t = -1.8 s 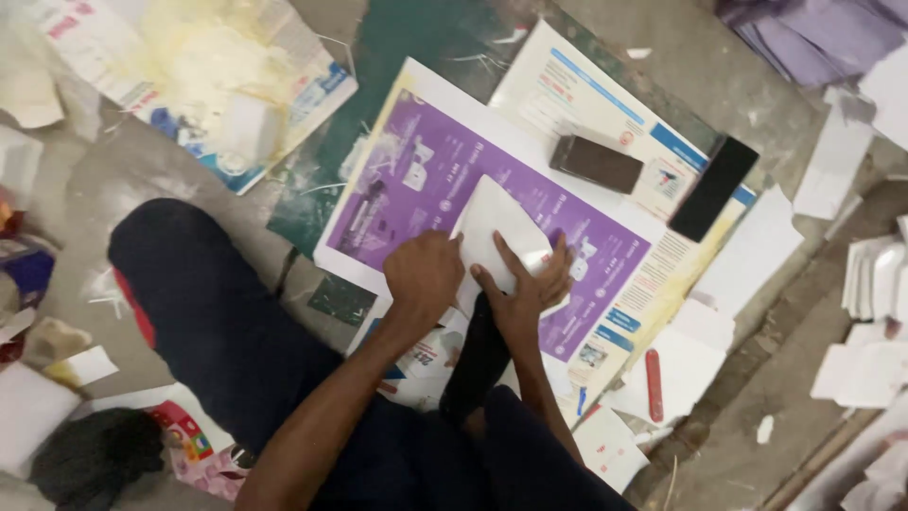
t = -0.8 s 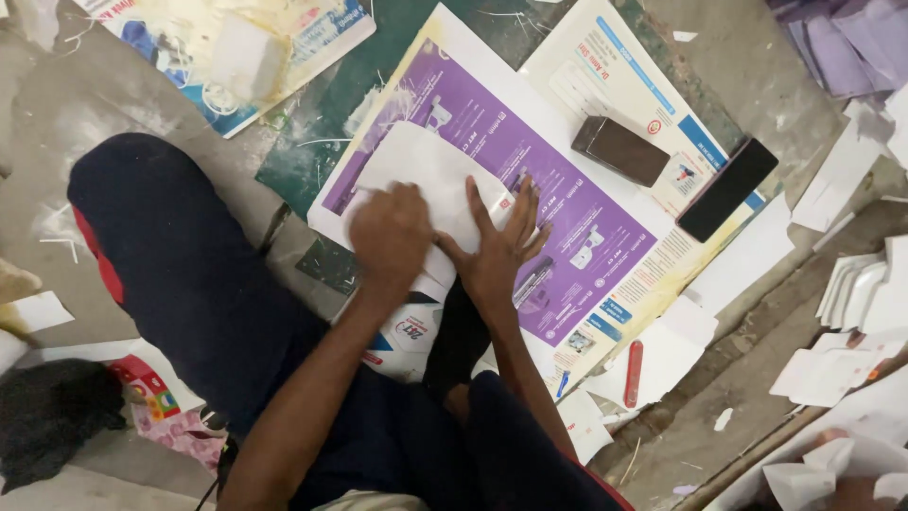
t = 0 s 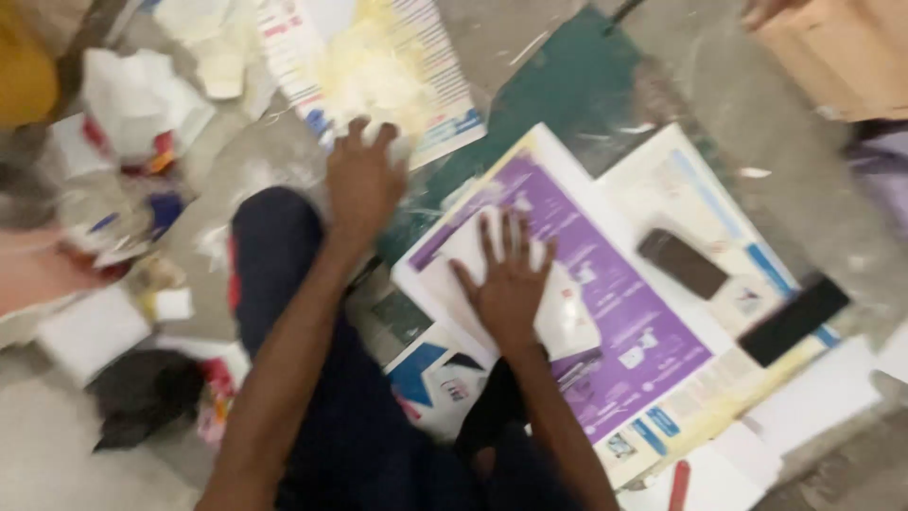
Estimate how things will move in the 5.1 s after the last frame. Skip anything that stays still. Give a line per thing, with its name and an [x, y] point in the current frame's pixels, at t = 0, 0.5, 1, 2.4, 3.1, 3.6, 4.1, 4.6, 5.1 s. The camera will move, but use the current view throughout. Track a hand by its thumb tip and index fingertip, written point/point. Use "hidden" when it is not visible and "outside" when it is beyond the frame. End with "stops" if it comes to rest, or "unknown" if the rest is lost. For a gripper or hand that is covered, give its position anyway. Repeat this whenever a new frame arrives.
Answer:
stack of white envelope blanks with colourful print: [511, 291] [510, 294] [482, 277] [488, 271] [487, 265] [502, 280] [482, 270] [479, 267] [505, 280]
white glue sponge: [377, 145] [332, 112] [398, 177] [527, 277] [520, 266] [499, 213] [526, 272] [539, 255] [495, 243]
left hand: [389, 166]/[380, 136] [350, 123]/[344, 96] [414, 192]/[414, 161] [501, 271]/[541, 269] [513, 293]/[543, 274] [475, 243]/[502, 229] [512, 271]/[539, 251] [528, 272]/[560, 254] [493, 256]/[515, 237]
right hand: [451, 267]/[482, 219] [451, 266]/[479, 220] [513, 287]/[537, 273] [495, 296]/[588, 268] [498, 291]/[590, 269] [485, 300]/[581, 272] [498, 291]/[589, 271] [502, 290]/[597, 277] [493, 303]/[601, 280]

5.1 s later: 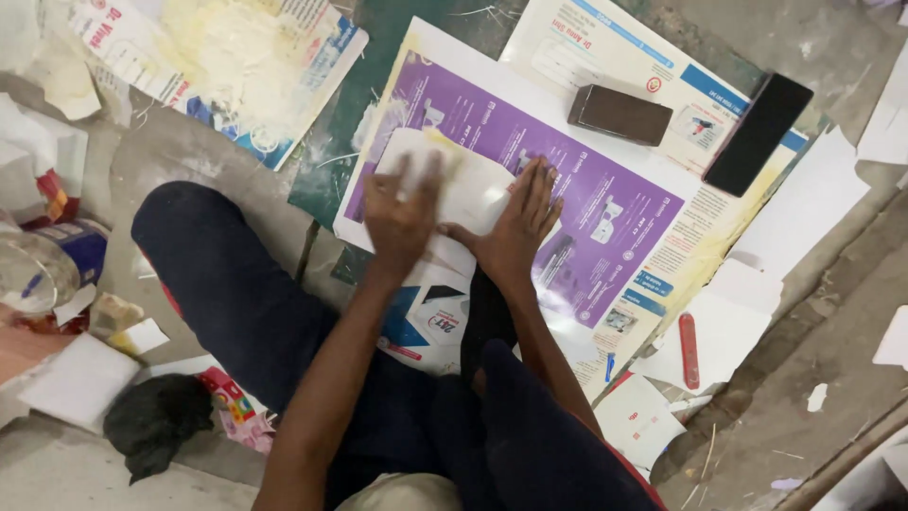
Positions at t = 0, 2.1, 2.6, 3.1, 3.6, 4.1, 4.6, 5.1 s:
stack of white envelope blanks with colourful print: [447, 199] [433, 218] [426, 216] [434, 204] [422, 189] [426, 208] [510, 221] [518, 204]
white glue sponge: [423, 165] [281, 110] stops
left hand: [416, 176]/[426, 147] [156, 203]/[159, 217] [366, 286]/[375, 284] [437, 277]/[430, 265] [441, 252]/[439, 240] [434, 242]/[420, 235] [443, 260]/[442, 245] [466, 240]/[457, 229]

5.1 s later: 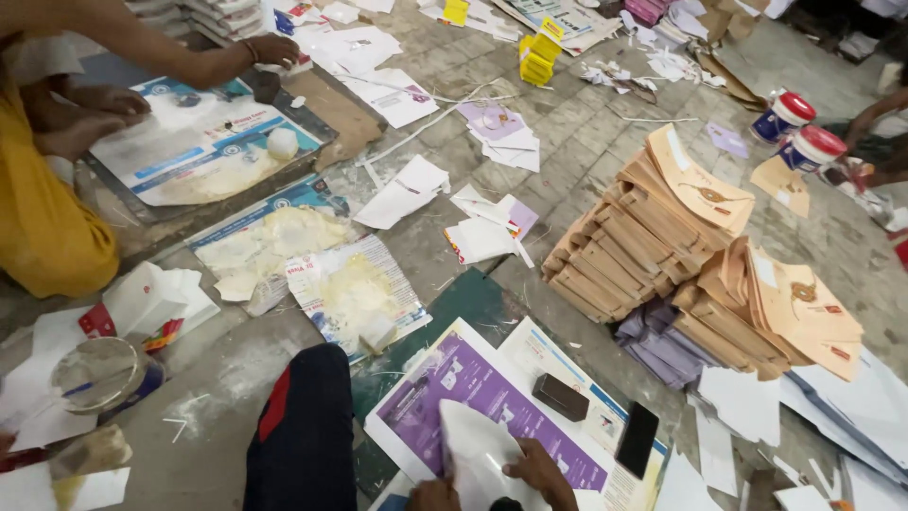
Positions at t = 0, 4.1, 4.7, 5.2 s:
left hand: [440, 469]/[431, 462] [459, 419]/[453, 419] [456, 424]/[450, 418] [472, 412]/[462, 422]

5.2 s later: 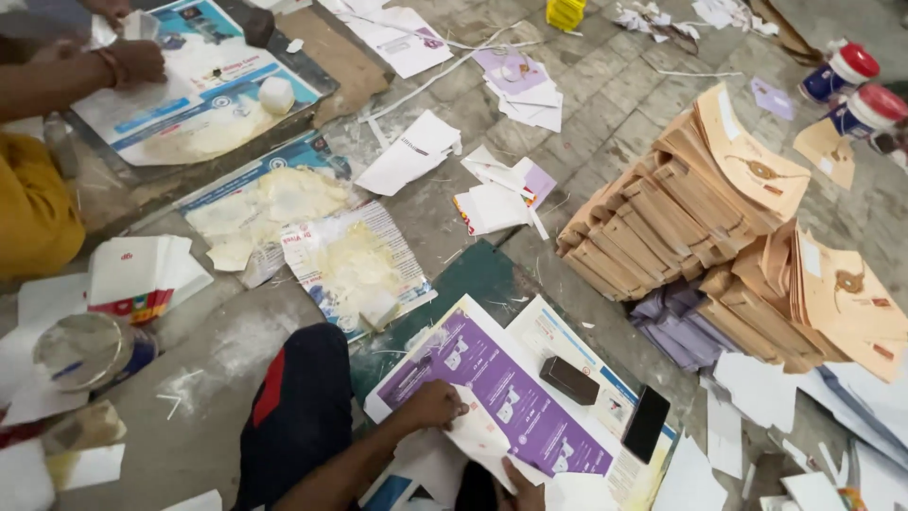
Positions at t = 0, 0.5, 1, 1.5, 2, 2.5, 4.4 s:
stack of white envelope blanks with colourful print: [480, 433] [475, 432] [475, 420] [482, 430] [482, 424] [482, 428] [490, 417]
left hand: [470, 404]/[460, 414] [456, 425]/[447, 417] [456, 414]/[444, 407] [463, 418]/[446, 416] [466, 419]/[458, 402] [470, 425]/[463, 411] [477, 429]/[472, 404]

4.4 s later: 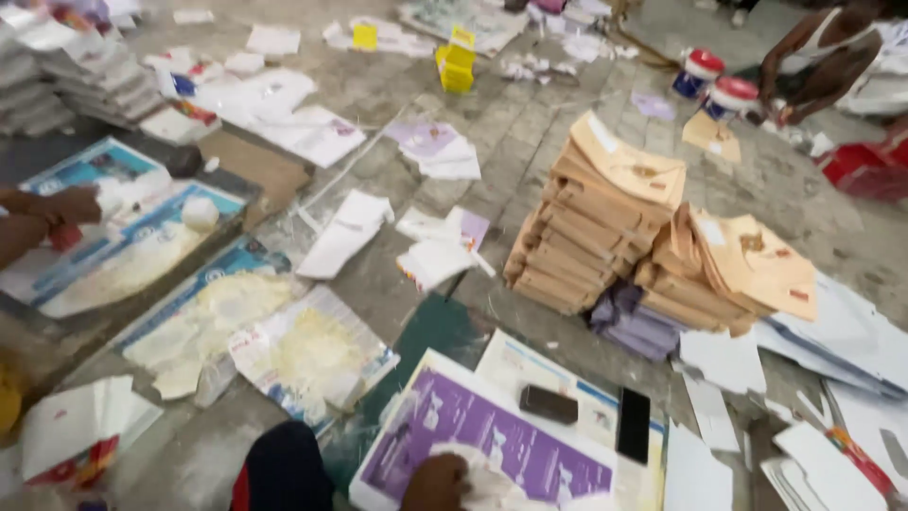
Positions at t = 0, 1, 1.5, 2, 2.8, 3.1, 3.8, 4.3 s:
stack of white envelope blanks with colourful print: [490, 483] [494, 503] [501, 506] [491, 482] [488, 482] [486, 487] [478, 491] [475, 487]
right hand: outside/[516, 505] outside outside outside/[532, 504] outside/[526, 500] stops

